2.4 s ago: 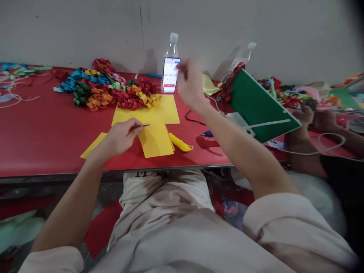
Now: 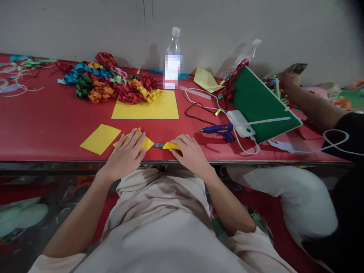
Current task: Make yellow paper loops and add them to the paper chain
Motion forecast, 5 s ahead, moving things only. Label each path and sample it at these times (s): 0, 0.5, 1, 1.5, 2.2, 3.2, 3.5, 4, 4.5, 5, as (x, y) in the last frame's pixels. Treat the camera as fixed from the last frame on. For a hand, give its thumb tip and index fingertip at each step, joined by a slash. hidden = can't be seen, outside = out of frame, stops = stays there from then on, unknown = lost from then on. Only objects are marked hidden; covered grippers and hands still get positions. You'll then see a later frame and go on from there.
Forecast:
yellow utility knife: (171, 146) (168, 143) (167, 150) (166, 149) (167, 147) (156, 133) (156, 128) (165, 130) stops
yellow paper piece: (138, 143) (137, 142) (135, 144) (135, 144) (135, 145) (134, 144) (134, 142) (130, 143) (137, 140) (139, 130)
left hand: (144, 149)/(145, 134) (144, 150)/(145, 134) (144, 146)/(143, 131) (143, 146)/(141, 129) (144, 146)/(142, 130) (143, 146)/(141, 130) (144, 145)/(142, 129) (120, 158)/(129, 151) (132, 156)/(138, 152) (113, 151)/(113, 150)
right hand: (171, 148)/(170, 144) (169, 145)/(168, 140) (167, 153)/(165, 148) (166, 153)/(165, 147) (167, 150)/(166, 145) (155, 135)/(156, 130) (155, 131)/(157, 126) (167, 133)/(167, 128) (152, 147)/(146, 148) (173, 134)/(171, 124)

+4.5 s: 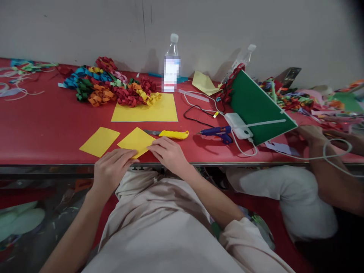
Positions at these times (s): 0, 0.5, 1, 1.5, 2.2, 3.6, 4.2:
yellow utility knife: (169, 134) (167, 134) (185, 150) (175, 151) (174, 148) (170, 148) (164, 141)
yellow paper piece: (137, 143) (139, 132) stops
yellow paper piece: hidden (122, 147) (140, 145) (140, 152) (139, 148) stops
left hand: (132, 159)/(137, 154) (113, 154)/(113, 153) (127, 152)/(130, 153) (137, 167)/(141, 152) (148, 152)/(153, 137) (141, 151)/(151, 137) (141, 152)/(150, 138)
right hand: (152, 149)/(146, 150) (172, 136)/(170, 127) (201, 151)/(191, 145) (183, 155)/(178, 149) (175, 152)/(174, 146) (171, 150)/(170, 145) (165, 144)/(165, 139)

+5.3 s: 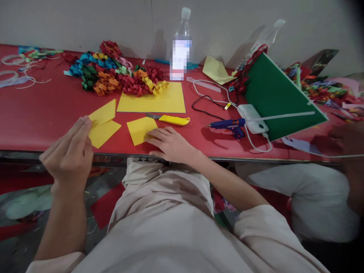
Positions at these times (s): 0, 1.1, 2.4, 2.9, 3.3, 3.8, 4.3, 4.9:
yellow utility knife: (169, 119) (180, 122) (175, 140) (175, 138) (173, 135) (168, 130) (167, 134) (162, 129)
yellow paper piece: (142, 130) (136, 133) (144, 142) (143, 136) stops
yellow paper piece: (103, 114) (118, 121) stops
left hand: (88, 137)/(94, 120) (114, 140)/(121, 139) (133, 150)/(135, 139) (146, 147)/(156, 135) stops
right hand: (150, 152)/(146, 140) (190, 128)/(183, 119) (184, 144)/(176, 138) (180, 140)/(176, 134) (177, 138)/(173, 133) (171, 133)/(167, 128) (170, 138)/(168, 132) (163, 132)/(161, 127)

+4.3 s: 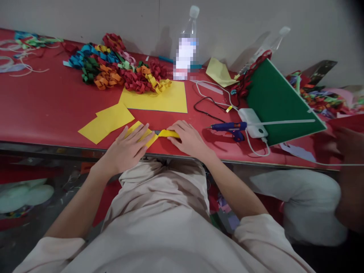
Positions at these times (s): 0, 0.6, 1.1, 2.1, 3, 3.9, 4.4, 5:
yellow utility knife: (168, 133) (163, 128) (158, 118) (162, 113) (166, 115) stops
yellow paper piece: (142, 135) (142, 136) (141, 140) (114, 123) (162, 150) (163, 150) (167, 145) (167, 147)
left hand: (145, 147)/(155, 134) (145, 147)/(156, 136) (146, 154)/(151, 134) (108, 128)/(109, 124) (154, 137)/(156, 135) (158, 137)/(157, 133) (166, 152)/(165, 146) (162, 136)/(161, 134)
right hand: (171, 137)/(169, 132) (164, 131)/(162, 126) (161, 120)/(160, 115) (167, 117)/(163, 115) (173, 140)/(162, 139) (168, 137)/(165, 139) (171, 135)/(169, 133) (170, 141)/(170, 135)

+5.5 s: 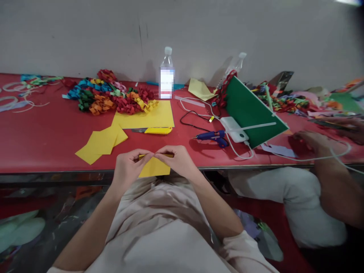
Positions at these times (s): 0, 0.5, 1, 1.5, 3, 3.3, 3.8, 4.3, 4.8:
yellow paper piece: (155, 165) (156, 156) (157, 149) (157, 152) (155, 154) (156, 154) (156, 154) (157, 156) (156, 158)
left hand: (153, 154)/(151, 155) (152, 175)/(146, 140) (157, 149)/(148, 137) (153, 151)/(149, 153) (147, 150)/(150, 151) (156, 160)/(153, 149) (154, 154)/(153, 150) (152, 153)/(153, 153) (151, 150)/(152, 150)
right hand: (155, 154)/(154, 156) (168, 145)/(163, 144) (167, 146)/(161, 146) (160, 152)/(160, 150) (158, 160)/(155, 150) (161, 159)/(159, 151) (160, 156)/(159, 150) (162, 151)/(161, 153) (163, 155)/(157, 153)

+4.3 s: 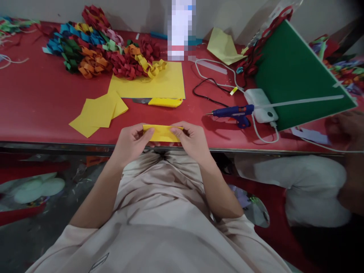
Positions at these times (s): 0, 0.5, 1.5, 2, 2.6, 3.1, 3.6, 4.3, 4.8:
left hand: (156, 129)/(158, 129) (156, 126)/(156, 125) (163, 149)/(163, 130) (162, 133)/(158, 124) (160, 131)/(162, 128) (164, 135)/(160, 130) (156, 138)/(159, 135) (150, 138)/(153, 133) (146, 147)/(152, 134)
right hand: (169, 128)/(167, 130) (170, 133)/(163, 130) (170, 129)/(166, 132) (169, 135)/(166, 129) (170, 133)/(166, 129) (170, 134)/(164, 128) (169, 135)/(160, 138) (165, 108)/(161, 101) (173, 133)/(168, 124)

